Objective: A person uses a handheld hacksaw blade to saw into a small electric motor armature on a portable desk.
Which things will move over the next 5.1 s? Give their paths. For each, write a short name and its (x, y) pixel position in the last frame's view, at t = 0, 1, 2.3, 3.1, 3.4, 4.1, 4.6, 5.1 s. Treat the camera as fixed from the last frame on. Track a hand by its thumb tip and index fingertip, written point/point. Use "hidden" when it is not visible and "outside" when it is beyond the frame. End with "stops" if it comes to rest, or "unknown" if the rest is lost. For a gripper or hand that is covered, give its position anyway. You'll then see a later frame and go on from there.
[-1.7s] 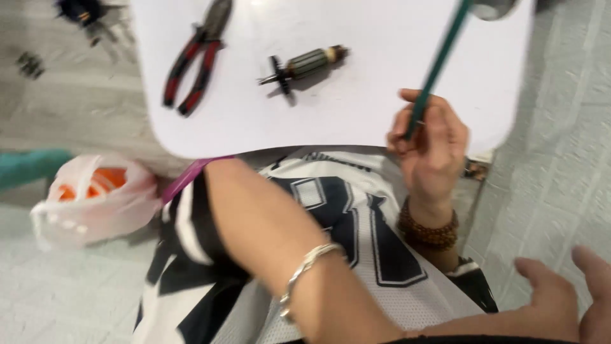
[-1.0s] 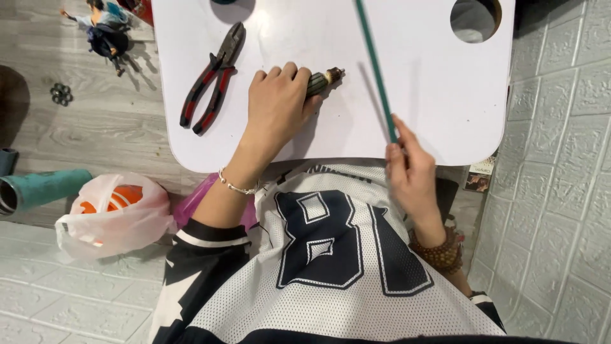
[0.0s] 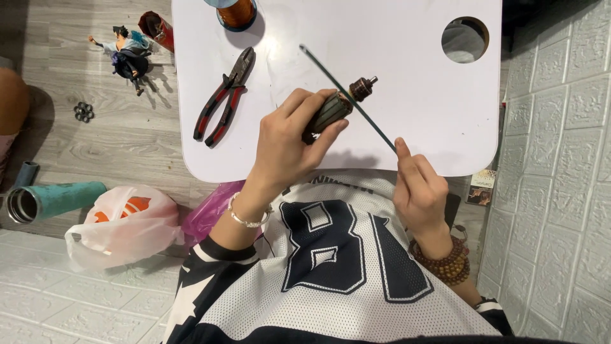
green hacksaw blade: (353, 103) (342, 20) (333, 36) (332, 43) (329, 38) (332, 45) (337, 52) (338, 47)
small electric motor armature: (329, 111) (312, 25) (323, 22) (323, 31) (323, 33) (322, 35) (323, 37) (317, 35)
left hand: (348, 120)/(335, 96) (325, 33)/(310, 21) (330, 39)/(325, 24) (330, 49)/(326, 37) (330, 50)/(326, 38) (330, 52)/(325, 40) (329, 54)/(326, 42) (324, 49)/(318, 31)
right hand: (406, 160)/(393, 135) (376, 68)/(358, 37) (355, 76)/(347, 52) (352, 82)/(345, 56) (349, 77)/(340, 52) (351, 83)/(342, 60) (354, 94)/(347, 69) (360, 88)/(355, 68)

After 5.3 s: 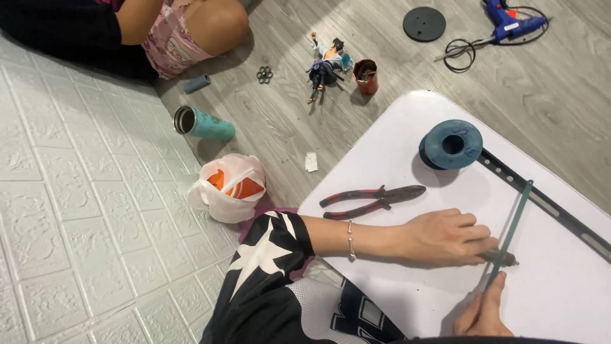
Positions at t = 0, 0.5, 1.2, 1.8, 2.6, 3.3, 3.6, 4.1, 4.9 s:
green hacksaw blade: (507, 241) (512, 254) (510, 249) (503, 253) (493, 252) (483, 264) (493, 249) (486, 251) (482, 257)
small electric motor armature: (484, 253) (493, 264) (488, 256) (487, 256) (480, 258) stops
left hand: (482, 259)/(491, 241) (489, 270)/(500, 251) (486, 264)/(498, 249) (486, 266)/(501, 245) (485, 270)/(493, 250) (480, 267)/(488, 250) stops
right hand: (485, 298)/(500, 277) (489, 313)/(505, 290) (477, 321)/(499, 297) (474, 315)/(498, 294) (471, 312)/(489, 286) (463, 324)/(481, 297) (466, 310)/(485, 283) (454, 309)/(481, 289) (454, 314)/(480, 293)

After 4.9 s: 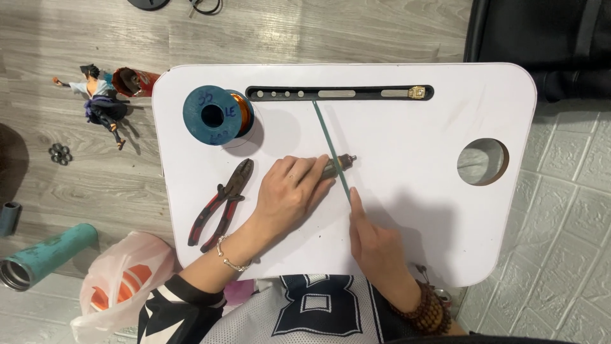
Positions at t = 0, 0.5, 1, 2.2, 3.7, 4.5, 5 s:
green hacksaw blade: (335, 158) (333, 155) (332, 153) (335, 161) (341, 157) (335, 144) (332, 146)
right hand: (353, 219)/(353, 188) (350, 216)/(350, 184) (351, 213)/(351, 180) (350, 222)/(353, 191) (357, 212)/(358, 183) (357, 206)/(349, 180) (357, 207)/(347, 181)

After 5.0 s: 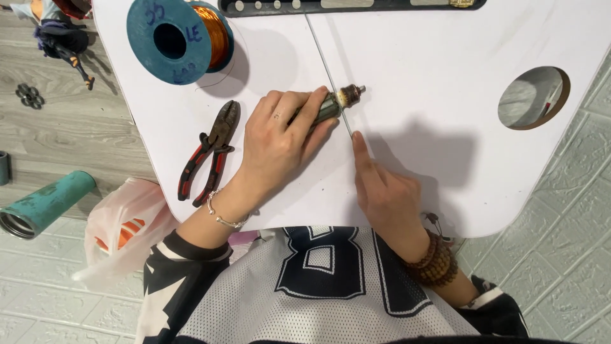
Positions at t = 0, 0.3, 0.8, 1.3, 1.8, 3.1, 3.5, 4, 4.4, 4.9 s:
green hacksaw blade: (331, 84) (332, 84) (331, 82) (331, 90) (341, 94) (338, 87) (341, 90) (339, 90) (337, 82) (344, 84)
left hand: (335, 117)/(324, 90) (335, 119)/(326, 93) (336, 120)/(326, 93) (333, 122)/(323, 99) (332, 122)/(322, 102) (334, 121)/(323, 102) (335, 121)/(323, 103) (335, 121)/(325, 105) (336, 120)/(331, 109) (337, 116)/(330, 105)
right hand: (363, 160)/(350, 129) (362, 157)/(349, 126) (361, 160)/(351, 131) (369, 171)/(355, 140) (370, 170)/(364, 139) (366, 165)/(361, 133) (369, 167)/(362, 135) (367, 167)/(361, 135) (365, 156)/(356, 123) (366, 162)/(362, 126)

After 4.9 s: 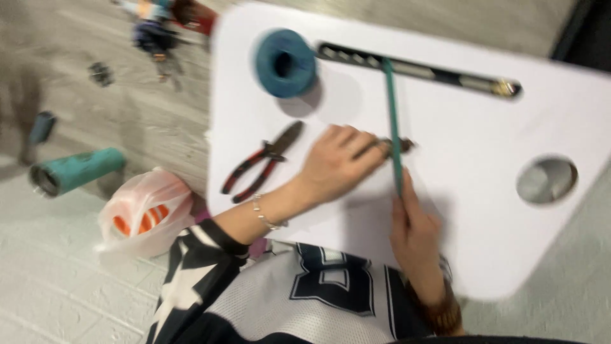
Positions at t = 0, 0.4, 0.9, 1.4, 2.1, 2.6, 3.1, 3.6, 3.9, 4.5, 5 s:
green hacksaw blade: (394, 131) (419, 118) (410, 123) (401, 128) (392, 140) (389, 141) (387, 126) (387, 148) (389, 162) (389, 150) (388, 153)
small electric motor armature: (378, 149) (396, 156) (384, 158) (376, 158) (377, 150) (375, 144) (374, 145) (373, 147) stops
left hand: (386, 154)/(382, 144) (397, 159)/(399, 144) (386, 164)/(384, 151) (381, 161)/(378, 149) (383, 160)/(381, 142) (381, 153)/(377, 139) (381, 154)/(376, 138) (379, 154)/(375, 138) (379, 152)/(375, 136) (379, 153)/(374, 137) (378, 153)/(374, 128)
right hand: (398, 199)/(402, 168) (421, 187)/(424, 152) (415, 190)/(421, 160) (408, 194)/(416, 164) (400, 202)/(400, 171) (397, 205)/(400, 175) (395, 192)/(397, 162) (400, 214)/(399, 188) (404, 226)/(404, 200) (401, 216)/(402, 191) (400, 220)/(404, 193)

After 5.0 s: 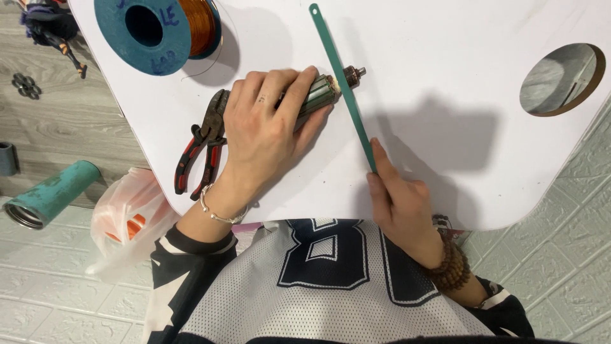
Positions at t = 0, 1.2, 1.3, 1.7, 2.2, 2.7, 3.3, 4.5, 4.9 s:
green hacksaw blade: (347, 96) (460, 63) (461, 65) (462, 70) (335, 158) (350, 125) (342, 132) (358, 136) (361, 135)
small electric motor armature: (315, 96) (313, 156) (315, 158) (317, 160) (317, 132) (321, 131) (325, 135) stops
left hand: (330, 102)/(314, 71) (336, 157)/(310, 129) (338, 159)/(312, 131) (339, 163)/(315, 132) (341, 134)/(314, 107) (343, 131)/(316, 105) (346, 138)/(320, 113) (344, 138)/(323, 113) (344, 133)/(325, 113)
right hand: (378, 175)/(375, 143) (436, 153)/(456, 114) (437, 152)/(456, 113) (437, 151)/(458, 113) (383, 200)/(383, 199) (389, 189)/(392, 180) (390, 190)/(390, 181) (386, 195)/(389, 175) (385, 197)/(389, 174)

